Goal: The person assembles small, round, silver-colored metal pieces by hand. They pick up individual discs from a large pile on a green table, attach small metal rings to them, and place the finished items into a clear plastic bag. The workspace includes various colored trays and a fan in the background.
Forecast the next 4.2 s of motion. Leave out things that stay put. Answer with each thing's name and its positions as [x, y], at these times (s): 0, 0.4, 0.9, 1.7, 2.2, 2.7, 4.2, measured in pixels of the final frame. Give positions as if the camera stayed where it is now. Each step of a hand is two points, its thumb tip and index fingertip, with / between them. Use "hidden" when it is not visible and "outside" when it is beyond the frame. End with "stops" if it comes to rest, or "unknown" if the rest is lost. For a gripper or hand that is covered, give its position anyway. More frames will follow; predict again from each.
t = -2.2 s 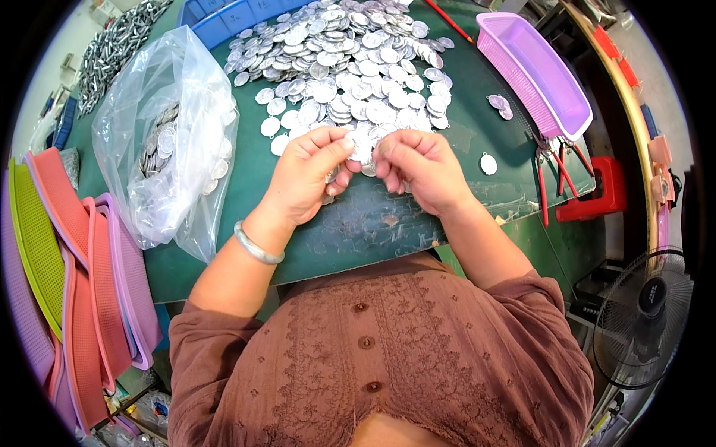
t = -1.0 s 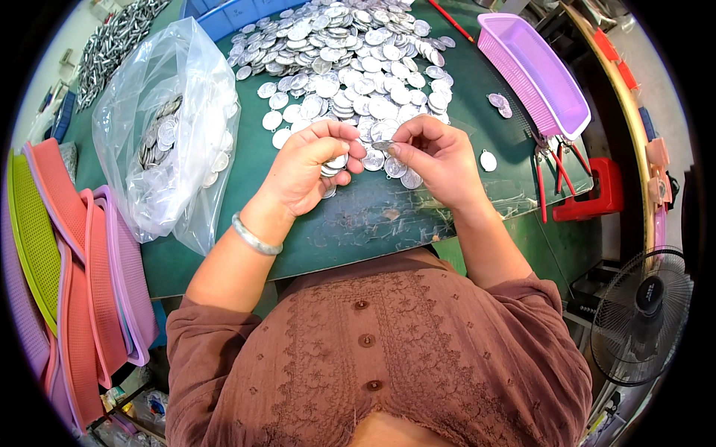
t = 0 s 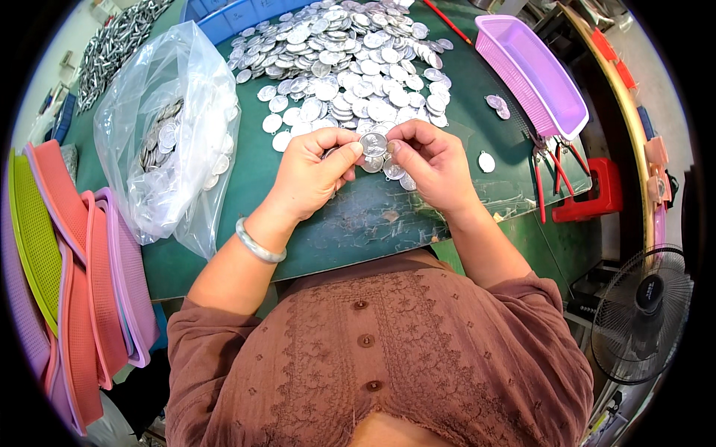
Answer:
silver disc: [374, 144] [372, 146] [347, 143] hidden hidden hidden hidden
left hand: [359, 146]/[364, 144] [358, 147]/[366, 138] [337, 136]/[338, 140] [338, 136]/[349, 135] [343, 140]/[352, 139] [346, 142]/[354, 138] [347, 144]/[355, 139]
right hand: [393, 151]/[389, 141] [390, 153]/[389, 147] [389, 155]/[389, 144] [379, 172]/[380, 157] [379, 177]/[379, 150] [375, 179]/[382, 159] [390, 152]/[389, 135]

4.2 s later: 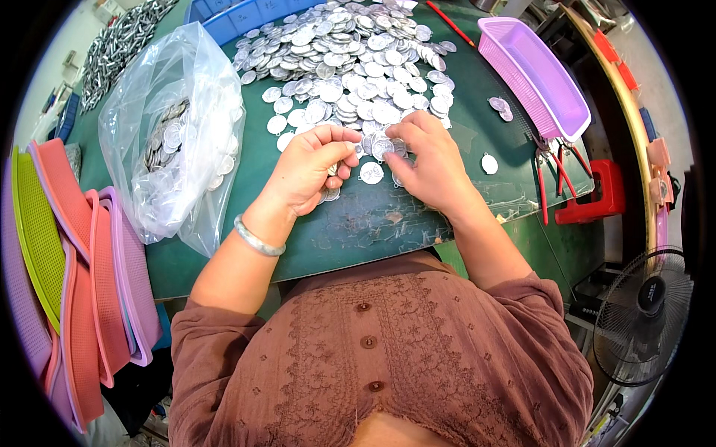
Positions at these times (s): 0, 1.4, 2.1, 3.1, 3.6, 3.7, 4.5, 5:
red-handled pliers: [548, 165] [548, 165] [543, 164] [415, 165] [408, 168] [408, 169] [410, 164] [412, 158]
silver disc: [381, 148] [371, 144] [351, 140] [364, 148] [364, 149] [364, 149] [357, 146] [356, 140]
left hand: [352, 145]/[359, 140] [359, 145]/[361, 138] [351, 142]/[354, 142] [365, 147]/[371, 153] [364, 147]/[370, 152] [364, 147]/[370, 152] [360, 143]/[363, 152] [358, 136]/[362, 146]
right hand: [394, 153]/[393, 136] [387, 151]/[383, 144] [536, 184]/[565, 161] [437, 201]/[427, 177] [431, 201]/[423, 180] [432, 200]/[423, 179] [431, 178]/[422, 167] [429, 175]/[421, 149]

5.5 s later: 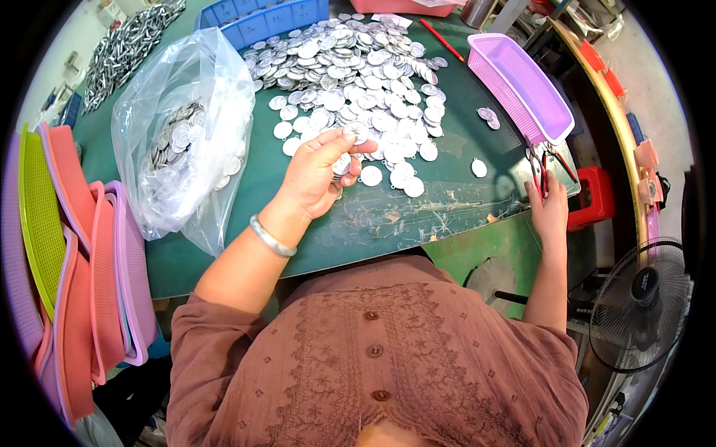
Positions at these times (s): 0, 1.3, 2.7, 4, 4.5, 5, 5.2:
left hand: [351, 136]/[360, 136] [342, 132]/[356, 136] [352, 144]/[367, 134] [361, 150]/[363, 153] [364, 152]/[365, 151] [367, 156]/[367, 160] [363, 158]/[365, 166]
right hand: [529, 185]/[549, 172] [391, 162]/[392, 151] [384, 142]/[382, 148] [384, 141]/[377, 143] [382, 146]/[378, 143] [381, 149]/[374, 149] [381, 147]/[377, 151]

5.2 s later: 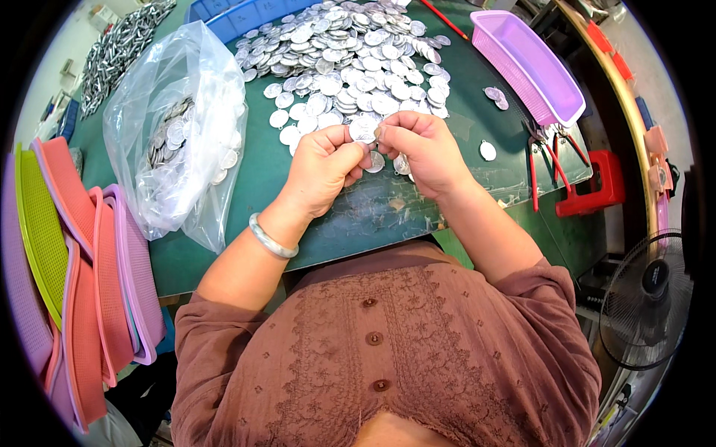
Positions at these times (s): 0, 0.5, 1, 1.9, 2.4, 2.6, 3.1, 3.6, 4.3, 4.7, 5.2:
handful of silver discs: hidden [337, 166] [333, 161] [335, 153] [149, 81] hidden hidden hidden hidden hidden hidden
silver disc: [374, 162] [374, 162] [374, 162] [374, 162] [374, 162] [370, 161] [371, 165] [387, 154] hidden hidden hidden
silver disc: [364, 130] [361, 135] [356, 128] [355, 133] [151, 69] hidden hidden hidden hidden hidden hidden
left hand: [363, 144]/[365, 152] [351, 134]/[353, 142] [348, 131]/[349, 140] [335, 115]/[361, 117] [145, 66]/[153, 57] [154, 88]/[156, 81] [309, 141]/[314, 131] [379, 164]/[374, 155] [369, 158]/[374, 150] [390, 166]/[391, 165] [384, 154]/[385, 159]
right hand: [381, 132]/[377, 136] [382, 126]/[376, 132] [380, 132]/[371, 133] [393, 142]/[388, 128] [400, 156]/[396, 149] [382, 165]/[377, 150] [381, 165]/[380, 155] [397, 160]/[400, 152] [414, 173]/[409, 151] [418, 154]/[418, 148] [423, 146]/[415, 147]

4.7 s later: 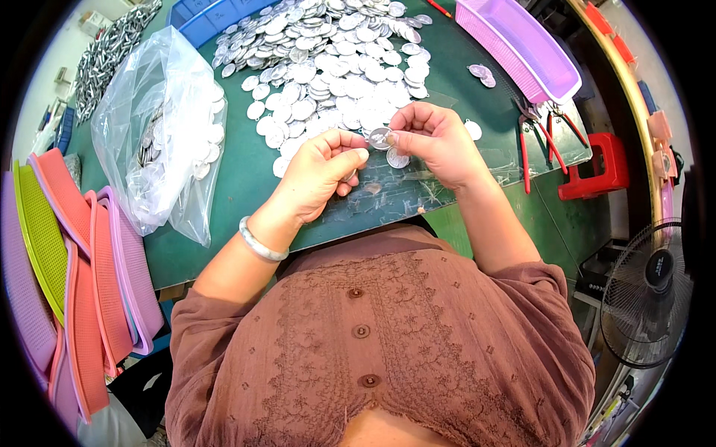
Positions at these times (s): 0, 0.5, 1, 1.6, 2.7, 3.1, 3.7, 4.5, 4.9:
silver disc: [397, 158] [397, 158] [397, 158] [397, 158] [397, 158] [391, 154] [384, 145] [382, 142] [372, 150]
left hand: [363, 150]/[366, 149] [356, 138]/[358, 143] [355, 139]/[357, 138] [357, 146]/[369, 134] [362, 147]/[364, 145] [375, 156]/[378, 154] [365, 143]/[370, 149] [362, 144]/[373, 138] [351, 136]/[371, 134]
right hand: [392, 136]/[392, 130] [395, 127]/[388, 129] [390, 141]/[388, 139] [394, 141]/[391, 136] [401, 166]/[410, 158] [404, 151]/[398, 149] [403, 141]/[394, 146] [400, 145]/[389, 135] [395, 158]/[387, 143]

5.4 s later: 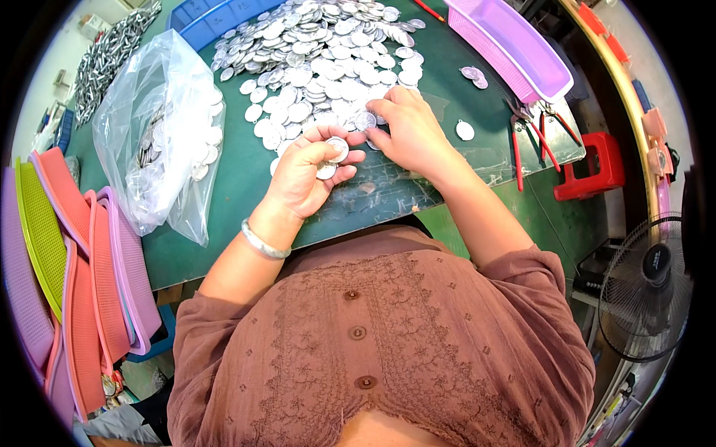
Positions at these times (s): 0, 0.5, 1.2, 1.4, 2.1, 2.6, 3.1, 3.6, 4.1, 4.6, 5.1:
silver disc: [365, 121] [366, 126] [357, 135] [357, 137] [358, 140] [470, 131] stops
silver disc: hidden hidden hidden hidden hidden [380, 143] [378, 142] [363, 144] [360, 142] stops
left hand: [339, 144]/[345, 133] [337, 139]/[344, 138] [349, 140]/[353, 135] [349, 140]/[353, 135] [355, 148]/[361, 134] [344, 145]/[356, 140] [342, 145]/[354, 140] [357, 153]/[356, 144] [352, 148]/[350, 144] [352, 146]/[354, 140] [351, 145]/[355, 149]
right hand: [374, 129]/[375, 110] [373, 129]/[370, 114] [377, 144]/[370, 135] [375, 144]/[370, 140] [379, 148]/[378, 141] [480, 132]/[483, 129] [388, 153]/[391, 136] [377, 149]/[375, 136] [379, 150]/[378, 142] [373, 153]/[371, 144] [373, 149]/[371, 138]

